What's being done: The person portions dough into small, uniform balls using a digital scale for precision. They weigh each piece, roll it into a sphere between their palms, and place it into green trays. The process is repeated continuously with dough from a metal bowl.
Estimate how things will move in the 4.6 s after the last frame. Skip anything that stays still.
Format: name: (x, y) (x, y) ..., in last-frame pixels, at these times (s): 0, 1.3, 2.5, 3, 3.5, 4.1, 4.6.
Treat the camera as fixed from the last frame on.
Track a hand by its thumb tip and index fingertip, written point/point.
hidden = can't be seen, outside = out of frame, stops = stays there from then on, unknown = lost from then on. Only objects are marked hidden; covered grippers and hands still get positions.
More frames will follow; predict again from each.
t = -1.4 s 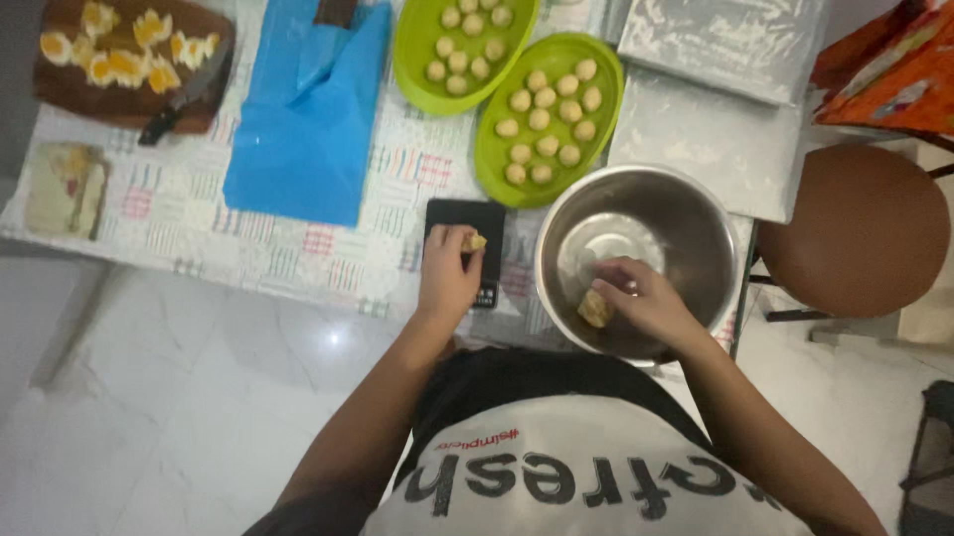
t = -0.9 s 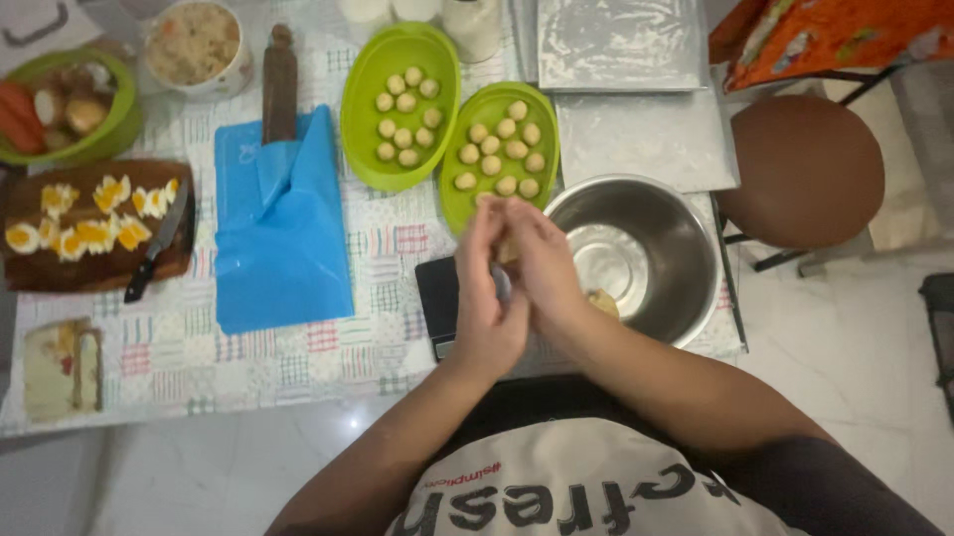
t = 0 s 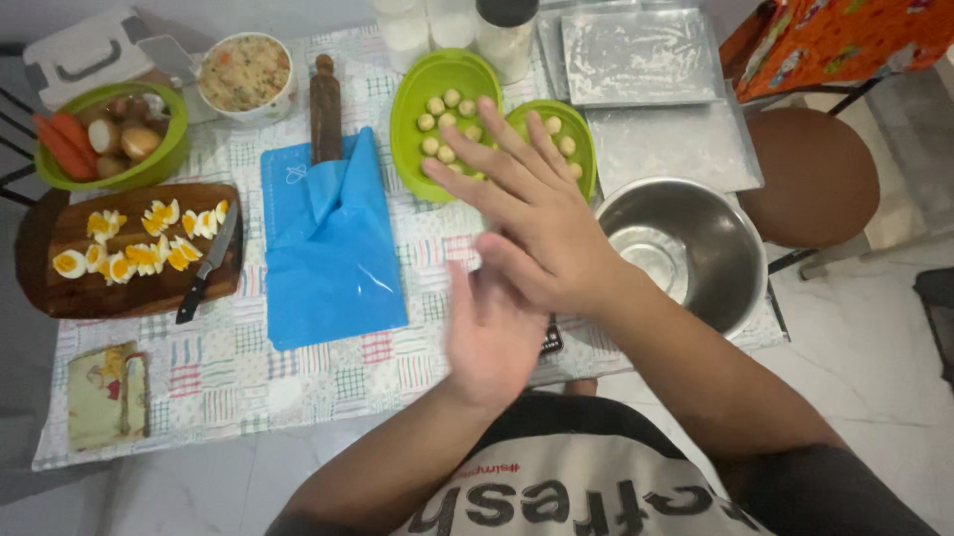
small dough ball: hidden (701, 288) (578, 284) (581, 308) (596, 286) (628, 324) (632, 304)
left hand: (434, 266)/(502, 202) (623, 297)/(583, 193) (569, 294)/(573, 275) (570, 320)/(561, 289) (580, 305)/(584, 273) (620, 341)/(613, 298) (633, 333)/(633, 309)
right hand: (466, 252)/(430, 175) (730, 315)/(662, 220) (611, 286)/(612, 257) (600, 316)/(594, 291) (612, 328)/(605, 257) (657, 309)/(639, 295) (644, 270)/(624, 275)

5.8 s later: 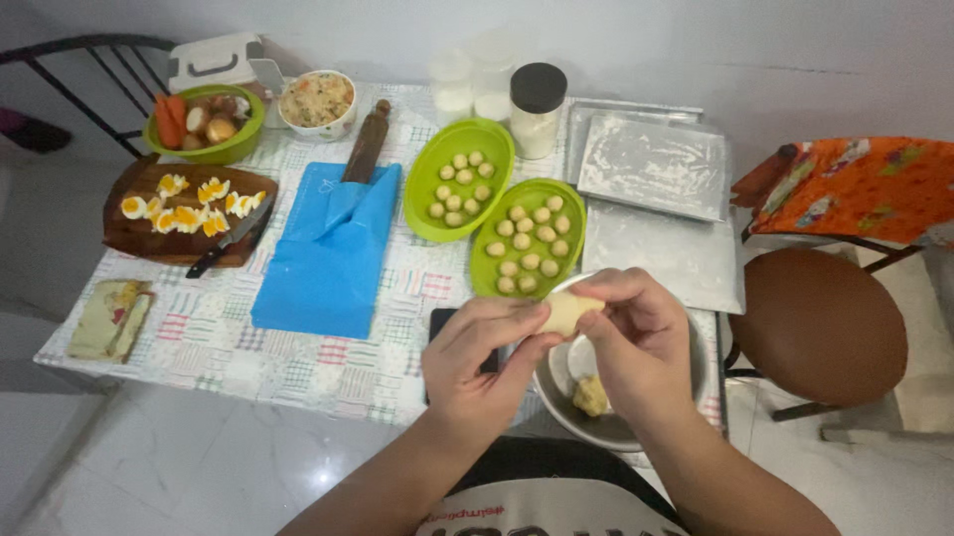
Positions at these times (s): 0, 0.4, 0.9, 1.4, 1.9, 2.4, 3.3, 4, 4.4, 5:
small dough ball: (568, 313) (600, 321) (581, 319) (487, 310) (360, 320) hidden hidden hidden hidden hidden
left hand: (554, 334)/(539, 311) (605, 333)/(587, 327) (571, 331)/(564, 301) (482, 314)/(470, 286) (333, 227)/(396, 200) (330, 249)/(401, 207) (442, 279)/(498, 203) (484, 310)/(528, 225) (472, 270)/(545, 200) (383, 273)/(455, 215)
right hand: (581, 316)/(584, 298) (596, 348)/(590, 298) (607, 331)/(589, 295) (503, 326)/(492, 288) (385, 332)/(353, 306) (267, 370)/(268, 271) (422, 341)/(409, 237) (576, 476)/(496, 341) (515, 497)/(459, 361) (406, 312)/(397, 210)

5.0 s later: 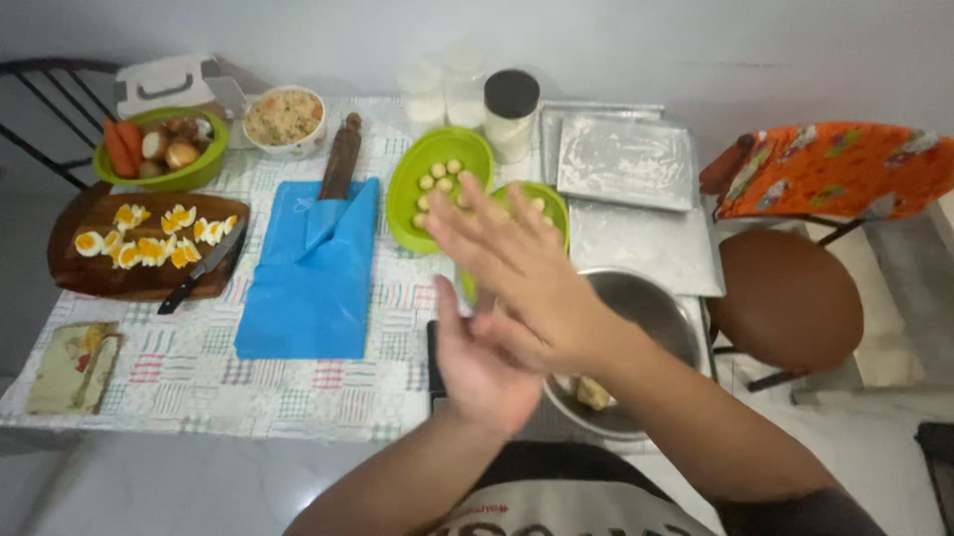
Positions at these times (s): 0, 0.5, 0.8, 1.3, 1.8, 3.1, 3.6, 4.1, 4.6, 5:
small dough ball: hidden (411, 341) (392, 335) (364, 325) (339, 317) (664, 362) (670, 342) (544, 314) (453, 312) (406, 311)
left hand: (422, 287)/(491, 220) (361, 388)/(354, 225) (334, 278)/(359, 197) (297, 258)/(372, 187) (257, 238)/(284, 173) (520, 289)/(545, 214) (564, 312)/(571, 254) (536, 325)/(507, 272) (359, 289)/(440, 223) (330, 276)/(342, 242)
right hand: (474, 330)/(438, 220) (501, 273)/(451, 188) (348, 391)/(318, 259) (303, 326)/(275, 251) (393, 345)/(392, 224) (727, 400)/(658, 275) (660, 364)/(747, 269) (646, 319)/(660, 224) (372, 385)/(336, 314) (415, 309)/(408, 284)

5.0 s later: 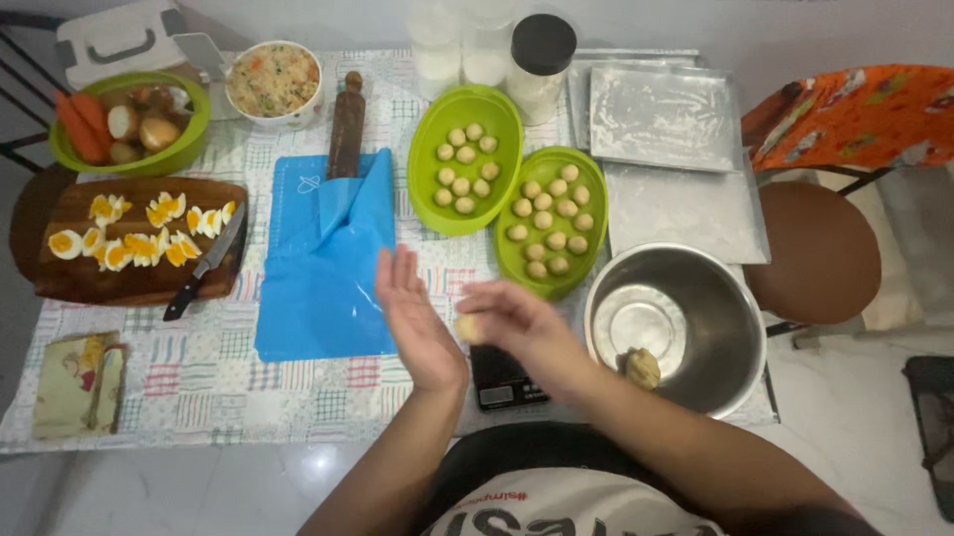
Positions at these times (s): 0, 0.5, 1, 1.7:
small dough ball: (471, 326) (547, 351) (701, 324) (777, 344)
green oval tray with dough balls: (465, 159) (461, 154) (440, 164) (448, 164)
left hand: (385, 296)/(387, 251) (448, 204)/(428, 200) (423, 228)/(401, 219) (633, 366)/(658, 344)
right hand: (483, 325)/(467, 295) (545, 320)/(530, 322) (733, 309)/(712, 294) (785, 337)/(768, 320)

